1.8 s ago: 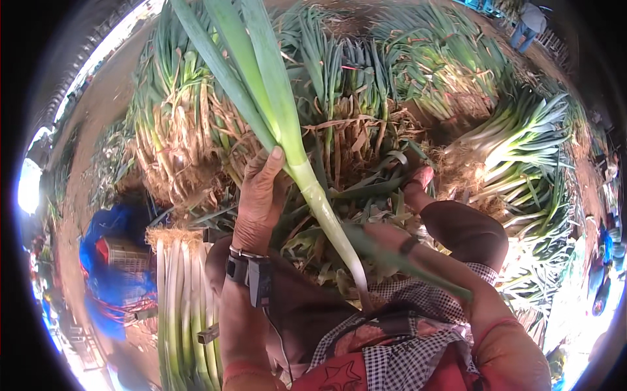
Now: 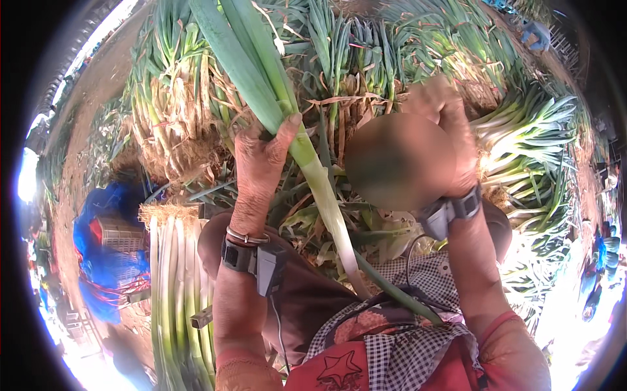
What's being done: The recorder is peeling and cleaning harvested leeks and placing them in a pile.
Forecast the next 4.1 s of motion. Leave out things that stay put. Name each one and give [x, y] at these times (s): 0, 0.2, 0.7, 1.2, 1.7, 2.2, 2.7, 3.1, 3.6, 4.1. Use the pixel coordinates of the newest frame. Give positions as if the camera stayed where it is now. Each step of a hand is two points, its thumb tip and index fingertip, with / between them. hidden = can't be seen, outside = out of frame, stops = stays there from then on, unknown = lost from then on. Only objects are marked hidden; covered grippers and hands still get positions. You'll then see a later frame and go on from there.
thick leek: [305, 156] [311, 152] [332, 127] [357, 111] [357, 104] [380, 120] [396, 118] [374, 124] [339, 109] [300, 107]
left hand: [298, 120]/[289, 113] [299, 121]/[289, 108] [345, 141]/[340, 146] [247, 41]/[267, 30] [390, 121]/[389, 140] [414, 145]/[410, 121] [435, 174]/[419, 122] [357, 135]/[421, 123] [314, 181]/[307, 163] [360, 193]/[367, 192]
right hand: [414, 99]/[416, 116] [352, 214]/[348, 208] [345, 253]/[347, 249] [369, 254]/[371, 252] [367, 262]/[371, 258] [373, 265]/[377, 264] [376, 261]/[381, 261] [388, 287]/[385, 281] [363, 258]/[363, 252] [329, 232]/[327, 228]

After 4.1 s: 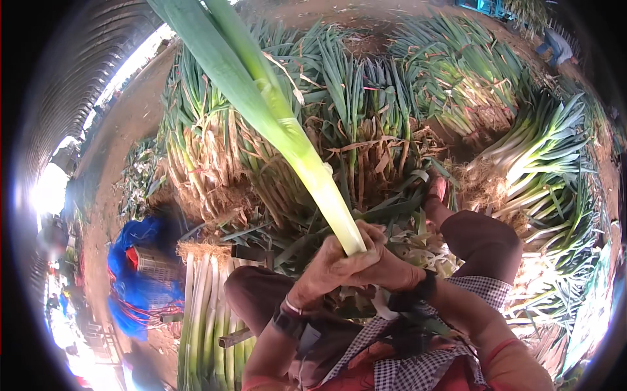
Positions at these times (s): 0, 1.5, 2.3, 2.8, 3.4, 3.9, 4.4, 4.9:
thick leek: [309, 168] [150, 288] [233, 344] [241, 346] [239, 351] [242, 350] [247, 342] [243, 350]
left hand: [358, 237]/[367, 236] [106, 303]/[120, 285] [233, 374]/[240, 364] [249, 380]/[232, 367] outside/[231, 363] [254, 386]/[234, 362] [244, 367]/[229, 354] [212, 346]/[210, 343]
right hand: [336, 269]/[335, 265] [248, 265]/[229, 249] [248, 271]/[244, 270] [252, 268]/[253, 266] [251, 266]/[254, 266] [251, 268]/[244, 269] [308, 204]/[302, 199] [377, 288]/[375, 284]

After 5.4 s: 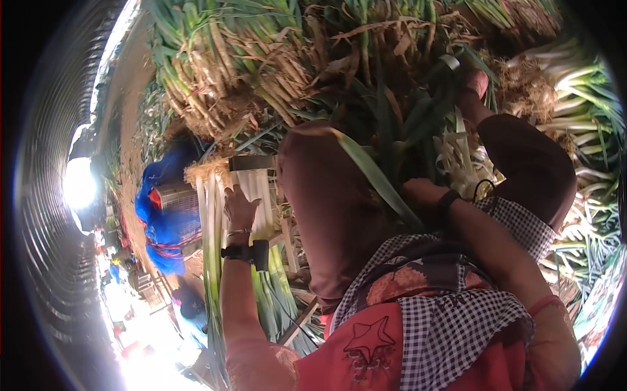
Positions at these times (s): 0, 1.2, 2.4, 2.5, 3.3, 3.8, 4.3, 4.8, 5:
long green leek leaf: [377, 178] [383, 139] stops
left hand: [258, 201]/[238, 187] [243, 203]/[232, 187] [255, 224]/[257, 211] [253, 226]/[255, 210] [250, 231]/[253, 213] [232, 197]/[248, 178] [250, 206]/[253, 195] [250, 196]/[253, 192] [244, 184]/[243, 182]
right hand: [407, 203]/[408, 200] [408, 195]/[408, 195] [412, 169]/[409, 168] [413, 171]/[410, 170] [411, 176]/[409, 174] [411, 176]/[409, 174] [411, 165]/[409, 164] [413, 171]/[413, 169] [413, 172]/[411, 170]

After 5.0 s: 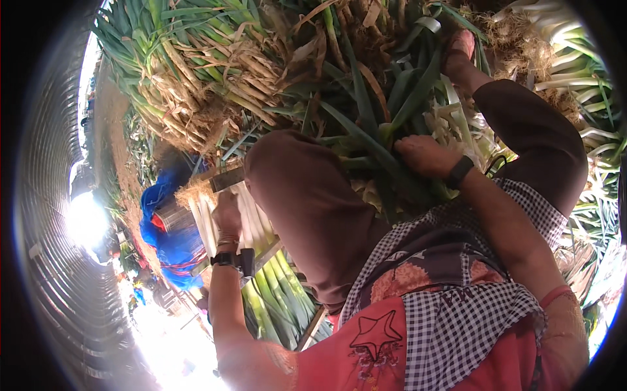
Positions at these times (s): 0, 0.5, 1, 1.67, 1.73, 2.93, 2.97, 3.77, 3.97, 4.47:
thin leek: hidden hidden outside outside outside [49, 128] [77, 149] [85, 237] [100, 226] [67, 314]
left hand: [235, 197]/[234, 195] [159, 211]/[167, 216] [267, 87]/[270, 87] [280, 85]/[284, 83] [275, 82]/[282, 83] [218, 51]/[227, 38] [203, 60]/[214, 50] [164, 91]/[188, 59] [161, 101]/[186, 66] [176, 90]/[200, 58]
right hand: [405, 155]/[404, 153] [400, 114]/[400, 107] [359, 205]/[352, 205] [323, 23]/[318, 31] [317, 24]/[311, 33] [359, 161]/[360, 154] [350, 165]/[355, 160] [395, 144]/[391, 136] [341, 139]/[338, 120] [295, 133]/[300, 119]

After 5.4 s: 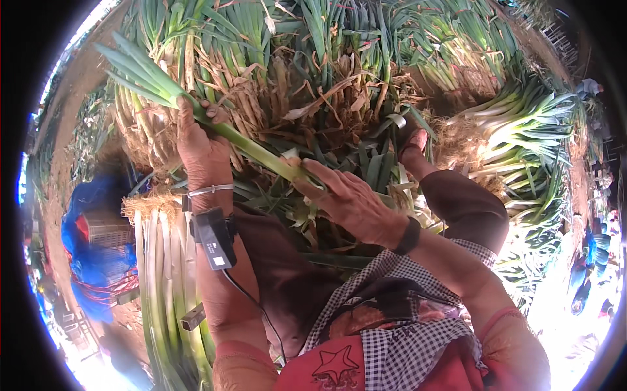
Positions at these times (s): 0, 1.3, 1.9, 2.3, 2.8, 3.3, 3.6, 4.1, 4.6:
thin leek: [230, 135] [207, 147] [229, 137] [231, 135] [240, 140] [222, 150] [202, 151] [194, 163] [215, 132]
left hand: [179, 99]/[193, 95] [153, 100]/[164, 97] [169, 100]/[189, 77] [187, 95]/[197, 88] [200, 96]/[208, 103] [171, 107]/[178, 112] [158, 114]/[166, 101] [150, 127]/[158, 127] [184, 97]/[196, 92]
right hand: [322, 211]/[302, 186] [398, 232]/[390, 226] [322, 200]/[321, 199] [309, 199]/[314, 192] [305, 172]/[309, 178] [353, 189]/[356, 200] [331, 213]/[315, 222] [396, 222]/[387, 227] [390, 169]/[392, 165]

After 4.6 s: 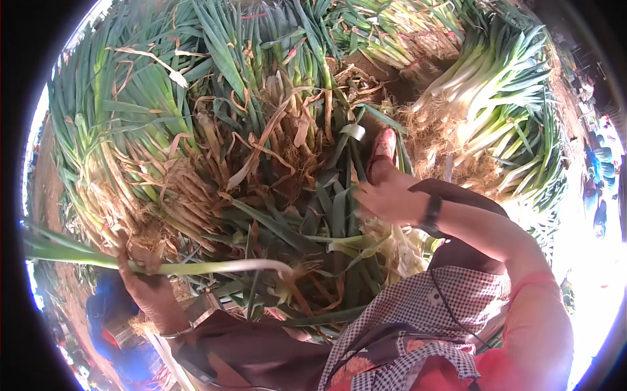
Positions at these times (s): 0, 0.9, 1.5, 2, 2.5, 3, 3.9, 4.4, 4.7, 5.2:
thin leek: [162, 268] [179, 248] [217, 272] [195, 298] [191, 305] [203, 308] [216, 312] [225, 309] [224, 309] [166, 307]
broad-leaved leek: hidden [302, 205] [277, 219] [240, 248] [223, 283] [222, 283] [232, 288] [239, 267] [239, 268] [176, 284]
left hand: [117, 256]/[124, 235] [173, 214]/[189, 209] [212, 246]/[211, 202] [177, 264]/[169, 256] [169, 284]/[167, 265] [183, 276]/[182, 262] [190, 289]/[187, 241] [209, 267]/[196, 253] [209, 265]/[199, 256] [124, 275]/[124, 267]
right hand: [364, 207]/[365, 200] [298, 270]/[304, 263] [315, 284]/[325, 261] [329, 236]/[325, 235] [271, 303]/[255, 279] [243, 287]/[232, 261] [327, 277]/[326, 264] [297, 297]/[303, 282] [290, 295]/[294, 281] [363, 299]/[359, 291]

